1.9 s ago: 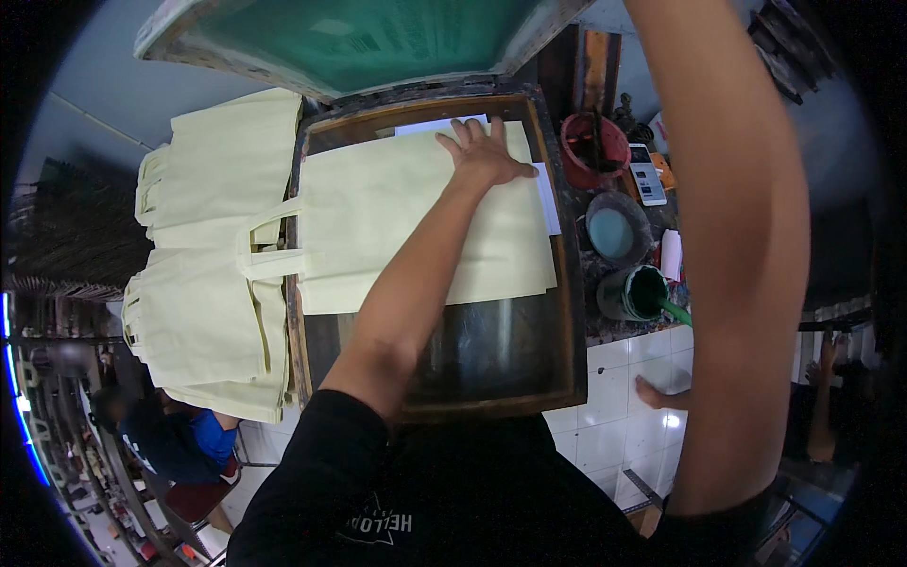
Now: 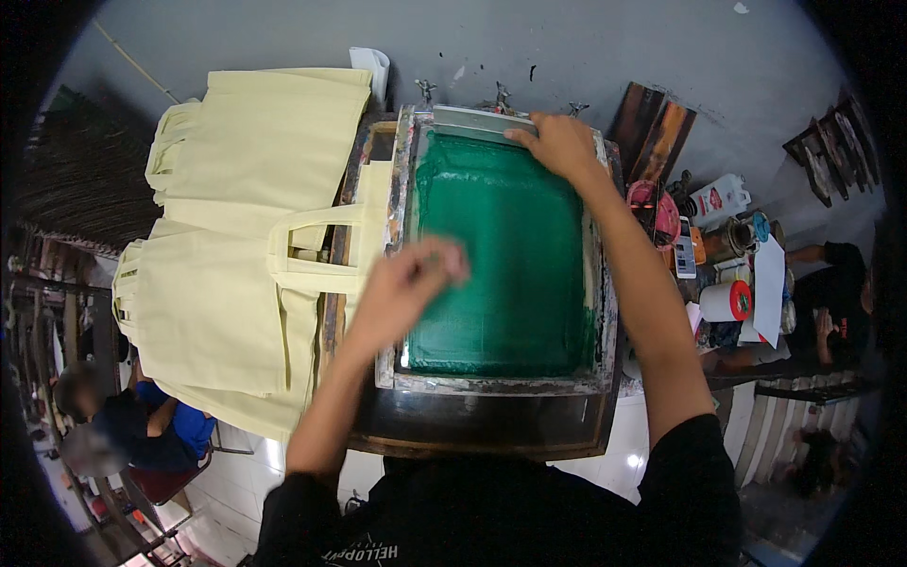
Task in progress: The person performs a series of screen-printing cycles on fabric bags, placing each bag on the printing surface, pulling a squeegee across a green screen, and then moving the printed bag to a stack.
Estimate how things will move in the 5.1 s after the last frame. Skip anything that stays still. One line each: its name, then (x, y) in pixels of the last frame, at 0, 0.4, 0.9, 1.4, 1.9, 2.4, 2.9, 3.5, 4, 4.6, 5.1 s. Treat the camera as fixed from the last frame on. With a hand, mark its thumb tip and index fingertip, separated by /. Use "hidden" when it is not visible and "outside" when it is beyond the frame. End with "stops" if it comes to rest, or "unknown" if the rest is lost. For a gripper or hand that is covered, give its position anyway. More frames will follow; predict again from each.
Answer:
hinged printing screen with green ink: (499, 255) (499, 255) (499, 255) (499, 255) (490, 205) (533, 65) (527, 46) (505, 41) (517, 43) (501, 252) (499, 247)
metal-handled squeegee: (489, 125) (491, 154) (484, 255) (486, 355) (526, 227) outside hidden hidden hidden (488, 346) (479, 362)
pale yellow tote bag: (374, 234) (374, 234) (374, 234) (374, 234) (374, 234) (503, 280) (327, 442) (327, 442) (327, 442) hidden hidden
pale yellow tote bag: hidden hidden hidden hidden hidden hidden (486, 260) (478, 256) (473, 253) (365, 276) (365, 276)
left hand: (452, 260)/(458, 257) (461, 155)/(452, 142) (452, 259)/(441, 244) (434, 380)/(421, 343) (385, 304)/(315, 250) (355, 258)/(337, 250) (368, 228)/(339, 189) (591, 240)/(563, 184) (595, 235)/(557, 171) (468, 392)/(474, 396) (470, 392)/(471, 402)
right hand: (505, 135)/(536, 130) (498, 167)/(536, 155) (500, 269)/(539, 255) (515, 370)/(528, 357) (614, 268)/(630, 239) outside outside outside outside (526, 351)/(528, 335) (517, 372)/(524, 363)

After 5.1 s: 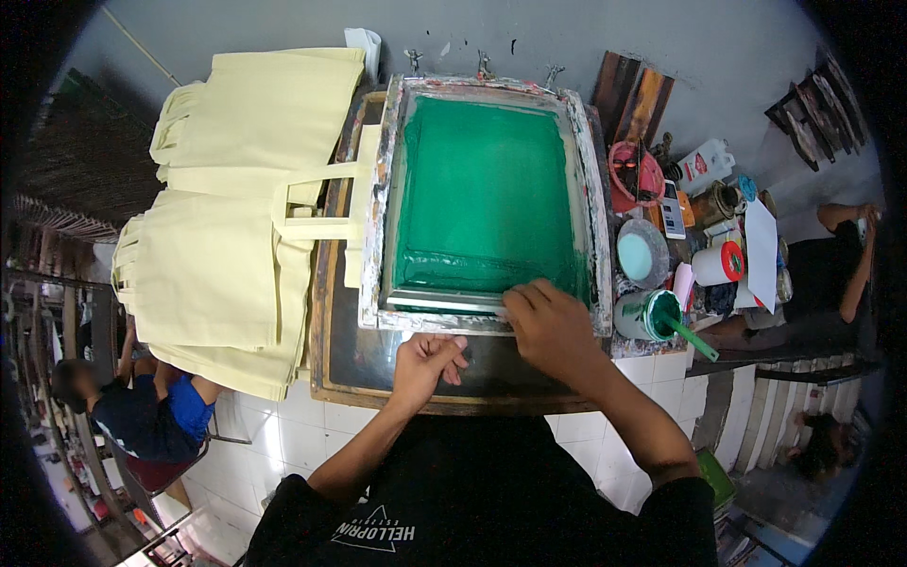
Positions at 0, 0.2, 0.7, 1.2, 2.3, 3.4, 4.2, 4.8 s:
hinged printing screen with green ink: (486, 198) (479, 201) (487, 205) (487, 205) (489, 183) outside outside (544, 7)
metal-handled squeegee: (468, 301) (465, 216) (480, 98) (474, 138) (474, 271) hidden hidden hidden
pale yellow tote bag: (359, 206) (359, 206) (359, 206) (359, 206) (359, 206) (216, 218) (189, 217) (189, 217)
pale yellow tote bag: (269, 111) (269, 111) (269, 111) (269, 111) (269, 111) (269, 111) (325, 150) (452, 214)
left hand: (461, 340)/(462, 352) (458, 345)/(459, 354) (456, 305)/(468, 304) (446, 138)/(434, 128) (408, 321)/(315, 267) (125, 241)/(110, 228) (362, 227)/(364, 210) (566, 218)/(557, 173)
right hand: (506, 311)/(512, 301) (502, 224)/(508, 218) (498, 109)/(523, 103) (491, 149)/(527, 141) (549, 289)/(563, 266) outside outside outside

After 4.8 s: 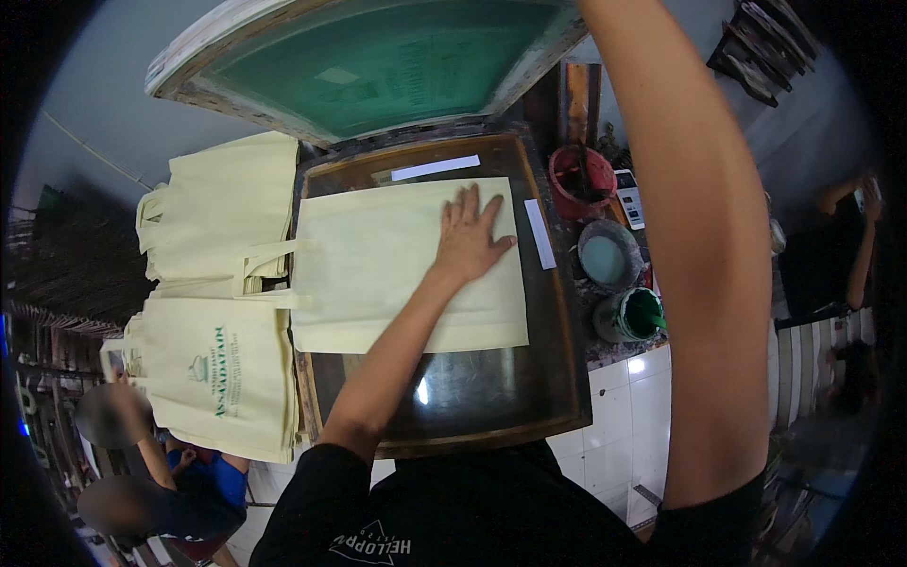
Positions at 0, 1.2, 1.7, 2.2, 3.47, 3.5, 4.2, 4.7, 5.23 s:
hinged printing screen with green ink: (390, 64) (402, 119) (433, 249) (431, 248) (419, 258) (419, 258) (419, 258) (385, 215) (390, 72)
metal-handled squeegee: hidden (363, 54) (425, 314) (413, 313) (404, 210) (404, 216) (436, 348) (353, 202) hidden
pale yellow tote bag: (408, 266) (313, 286) (313, 286) (313, 286) (313, 286) (313, 286) (313, 286) (313, 286) (388, 269)
left hand: (516, 244)/(499, 202) (505, 203)/(479, 173) (444, 380)/(451, 397) (446, 388)/(449, 395) (379, 219)/(372, 211) (379, 225)/(372, 217) (400, 384)/(367, 340) (324, 314)/(258, 274) (297, 283)/(283, 282)
right hand: outside (419, 19)/(462, 19) (462, 321)/(478, 313) (445, 309)/(466, 298) (422, 220)/(454, 196) (423, 226)/(455, 202) (470, 353)/(479, 342) (453, 206)/(469, 184) outside

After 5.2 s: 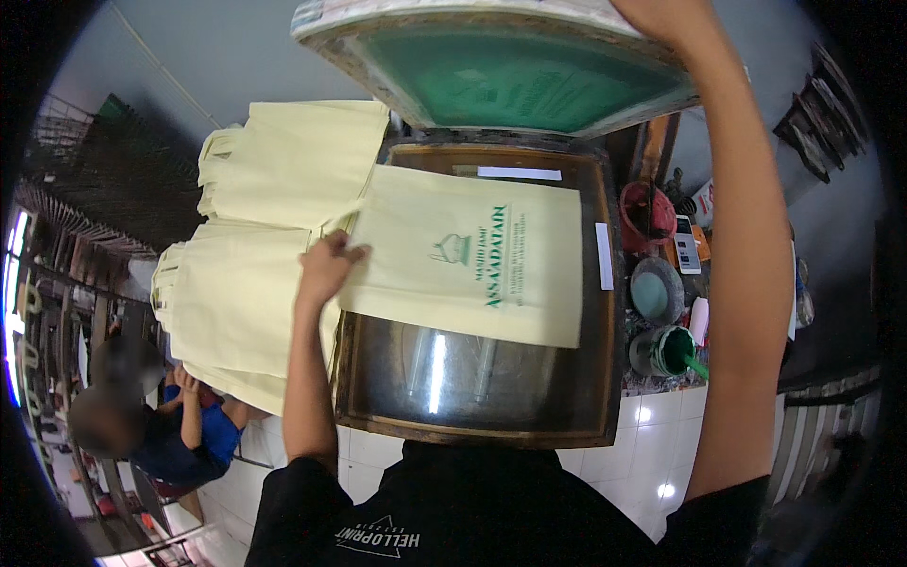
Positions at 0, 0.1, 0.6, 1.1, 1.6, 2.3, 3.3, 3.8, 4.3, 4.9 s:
hinged printing screen with green ink: (510, 74) (517, 71) (530, 63) (528, 59) (534, 59) (502, 68) (502, 69) (502, 79) (505, 246) (503, 246)
pale yellow tote bag: (465, 255) (431, 259) (219, 294) (219, 294) (219, 294) (219, 294) hidden hidden hidden hidden
pale yellow tote bag: (300, 163) (300, 163) (300, 163) (305, 159) (338, 221) (470, 269) (486, 266) (481, 264) (381, 260) (381, 260)
left hand: (366, 248)/(350, 245) (320, 246)/(307, 248) (311, 239)/(301, 217) (322, 195)/(321, 189) (388, 297)/(387, 282) (571, 248)/(558, 205) (595, 248)/(567, 192) (605, 230)/(568, 172) (483, 371)/(489, 380) (483, 378)/(485, 388)
right hand: outside outside outside outside outside outside outside outside (530, 318)/(535, 309) (518, 327)/(520, 316)

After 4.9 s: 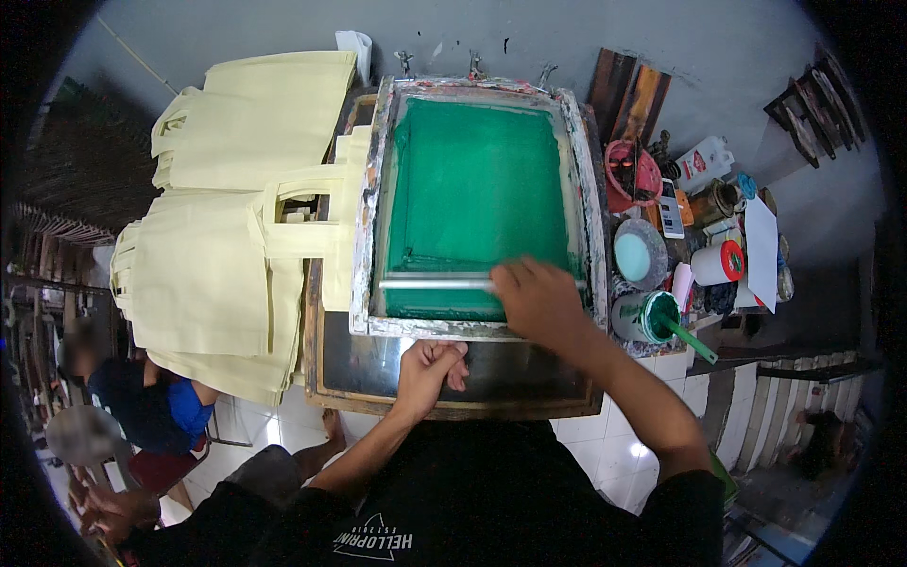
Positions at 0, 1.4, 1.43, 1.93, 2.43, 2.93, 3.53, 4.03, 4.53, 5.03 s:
hinged printing screen with green ink: (479, 201) (478, 207) (478, 207) (478, 207) (462, 156) (488, 17) (489, 10) (490, 6) (505, 10) (491, 13)
metal-handled squeegee: (456, 282) (457, 191) (461, 199) (469, 305) (474, 131) hidden hidden hidden hidden hidden
pale yellow tote bag: (344, 220) (344, 220) (344, 220) (344, 220) (344, 220) (463, 218) (210, 284) (210, 284) (210, 284) hidden
left hand: (461, 346)/(463, 356) (432, 192)/(426, 180) (432, 201)/(427, 188) (433, 338)/(413, 277) (340, 245)/(282, 200) (359, 236)/(337, 221) (300, 185)/(275, 162) (532, 163)/(526, 142) (546, 152)/(548, 127) unknown
right hand: (499, 290)/(501, 277) (479, 204)/(514, 192) (480, 212)/(515, 200) (505, 318)/(513, 305) (582, 159)/(586, 134) outside outside outside outside outside

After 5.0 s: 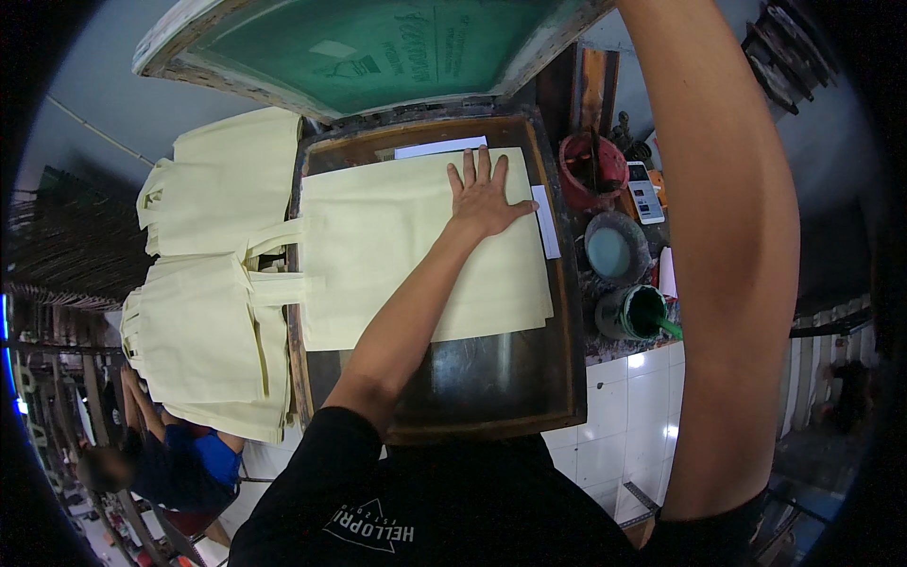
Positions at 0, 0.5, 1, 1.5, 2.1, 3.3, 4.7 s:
hinged printing screen with green ink: (383, 50) (380, 50) (367, 185) (426, 232) (432, 234) (428, 240) (338, 97)
metal-handled squeegee: hidden hidden (340, 114) (412, 301) (406, 185) (405, 213) (299, 26)
pale yellow tote bag: (424, 248) (425, 248) (313, 268) (313, 268) (313, 268) (313, 268) (422, 245)
right hand: outside outside (447, 141)/(461, 123) (459, 308)/(466, 299) (434, 191)/(443, 175) (421, 220)/(456, 199) (387, 1)/outside

